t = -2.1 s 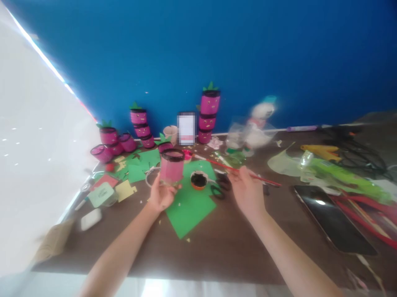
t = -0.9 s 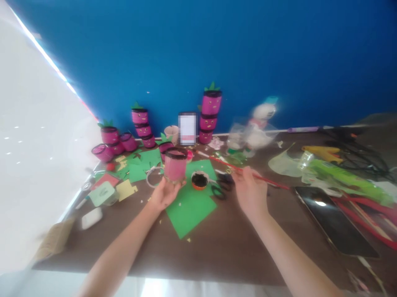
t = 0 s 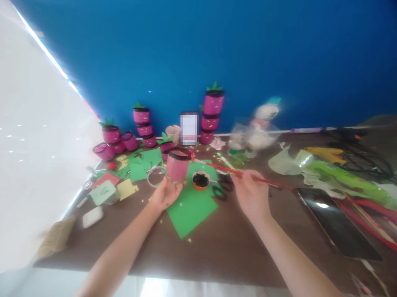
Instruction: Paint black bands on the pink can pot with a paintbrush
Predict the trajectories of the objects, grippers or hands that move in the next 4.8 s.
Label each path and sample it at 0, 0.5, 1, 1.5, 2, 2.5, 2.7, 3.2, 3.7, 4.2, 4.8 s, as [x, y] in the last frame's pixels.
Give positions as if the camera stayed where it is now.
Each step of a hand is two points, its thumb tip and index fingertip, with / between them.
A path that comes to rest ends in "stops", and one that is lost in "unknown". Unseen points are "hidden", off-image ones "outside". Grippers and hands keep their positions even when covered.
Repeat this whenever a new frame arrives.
pink can pot: [177, 167] [180, 168] [183, 169] [184, 173] [185, 175] [172, 171] [173, 170] [174, 169] [177, 171] [179, 175] [180, 177]
long red paintbrush: [244, 175] [256, 173] [256, 193] [248, 208] [248, 214] [246, 196] [241, 194] [261, 190] [262, 192] [248, 214] [250, 219]
left hand: [169, 173]/[179, 172] [166, 169]/[178, 172] [167, 168]/[171, 170] [170, 172]/[171, 169] [171, 173]/[172, 169] [153, 169]/[162, 167] [156, 168]/[163, 166] [158, 167]/[167, 169] [161, 168]/[167, 170] [165, 169]/[169, 172] [168, 172]/[169, 167]
right hand: [244, 173]/[245, 175] [261, 167]/[257, 173] [244, 187]/[240, 186] [228, 196]/[225, 193] [226, 203]/[221, 198] [226, 187]/[219, 185] [222, 187]/[215, 185] [235, 185]/[229, 181] [245, 185]/[239, 183] [228, 202]/[221, 198] [226, 206]/[219, 202]

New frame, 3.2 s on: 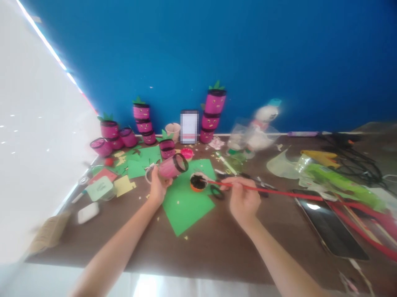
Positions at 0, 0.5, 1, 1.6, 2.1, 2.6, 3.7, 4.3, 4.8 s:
pink can pot: [173, 167] [176, 169] [178, 173] stops
long red paintbrush: [261, 191] [262, 192] [247, 214] [249, 218] [242, 225] [244, 227] [235, 230] [249, 228] [255, 225]
left hand: [157, 165]/[166, 166] [160, 165]/[166, 168] [164, 166]/[168, 170] [167, 170]/[168, 164] [167, 171]/[168, 165] [167, 173]/[169, 164] [167, 172]/[169, 164] [166, 173]/[169, 164] [164, 170]/[168, 164]
right hand: [234, 184]/[228, 181] [245, 184]/[239, 182] [227, 201]/[221, 197] [224, 204]/[218, 201] [218, 208]/[213, 203] [219, 211]/[216, 208] [214, 214]/[207, 205] [220, 212]/[215, 200] [225, 208]/[217, 198]

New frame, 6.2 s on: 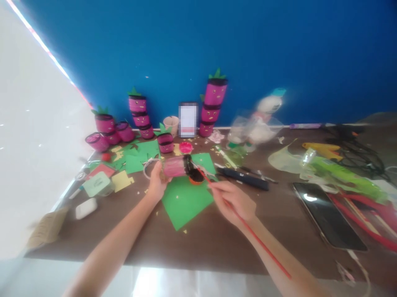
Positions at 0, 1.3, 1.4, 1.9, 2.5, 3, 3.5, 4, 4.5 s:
pink can pot: [177, 167] [155, 157] [155, 157] [155, 156] [163, 155] [176, 163] [180, 166] stops
long red paintbrush: [237, 214] [250, 202] [258, 200] [252, 189] [257, 189] [263, 199] [243, 207] [244, 209] [244, 211]
left hand: [161, 161]/[165, 163] [156, 163]/[164, 160] [158, 164]/[164, 161] [161, 164]/[167, 160] [156, 159]/[168, 156] [159, 159]/[172, 160] [163, 161]/[179, 167] stops
right hand: [213, 188]/[212, 197] [223, 182]/[229, 182] [226, 182]/[231, 183] [221, 179]/[219, 180] [223, 179]/[224, 175] [239, 182]/[241, 180] [221, 189]/[219, 191] stops

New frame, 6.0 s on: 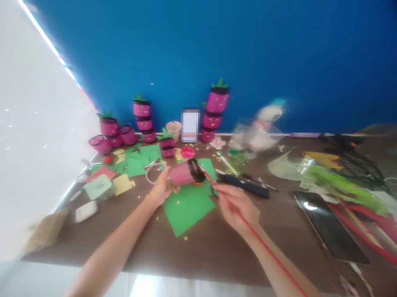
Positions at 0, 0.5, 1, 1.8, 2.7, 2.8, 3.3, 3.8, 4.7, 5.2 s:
long red paintbrush: [243, 219] [239, 219] [239, 221] [245, 223] [244, 220] [244, 221] [244, 222] [245, 223] [244, 184] [241, 182]
right hand: [221, 195]/[218, 196] [219, 197]/[220, 203] [219, 198]/[220, 203] [222, 199]/[224, 206] [223, 201]/[223, 204] [221, 201]/[222, 203] [224, 199]/[224, 201] [223, 199]/[223, 202] [236, 175]/[238, 182] [236, 174]/[239, 181]

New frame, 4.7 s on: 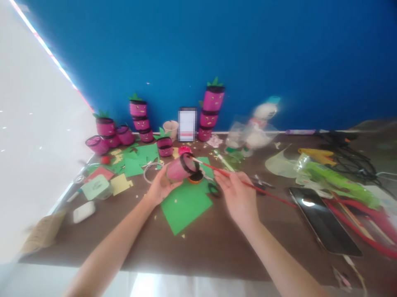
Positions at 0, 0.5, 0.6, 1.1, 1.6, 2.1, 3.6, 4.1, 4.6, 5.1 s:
pink can pot: [181, 167] [183, 169] [183, 169] [183, 169] [182, 173] [179, 166] [174, 160] [171, 158] [163, 154] [166, 154]
long red paintbrush: [239, 181] [236, 179] [237, 180] [239, 180] [240, 183] [248, 181] [246, 194] stops
left hand: [168, 166]/[174, 162] [170, 169]/[173, 163] [170, 169]/[173, 162] [168, 167]/[175, 162] [168, 166]/[180, 169] [162, 163]/[176, 168] [171, 171]/[161, 162] [171, 172]/[156, 159] [154, 161]/[161, 161] [165, 167]/[168, 159]
right hand: [231, 172]/[234, 179] [231, 171]/[234, 179] [230, 172]/[235, 179] [229, 173]/[234, 180] [229, 176]/[232, 182] [240, 172]/[242, 178] [228, 178]/[228, 177] [229, 177]/[230, 176] [229, 177]/[226, 177] [220, 180]/[215, 182]

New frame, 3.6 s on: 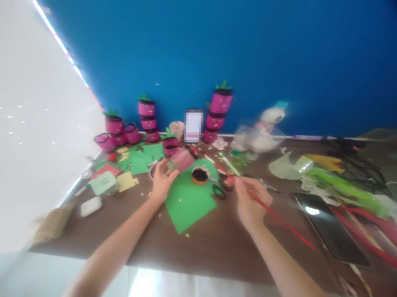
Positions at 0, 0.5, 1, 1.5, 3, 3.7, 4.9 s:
pink can pot: [181, 160] [177, 158] [169, 154] [173, 153] [179, 158] stops
left hand: [177, 170]/[167, 162] [177, 172]/[162, 158] [160, 161]/[167, 160] [171, 166]/[174, 158] [176, 170]/[179, 168] stops
right hand: [235, 180]/[235, 179] [236, 179]/[237, 178] [236, 179]/[233, 179] [227, 182]/[222, 184] [225, 180]/[221, 180] [225, 179]/[221, 181] [227, 179]/[224, 180]

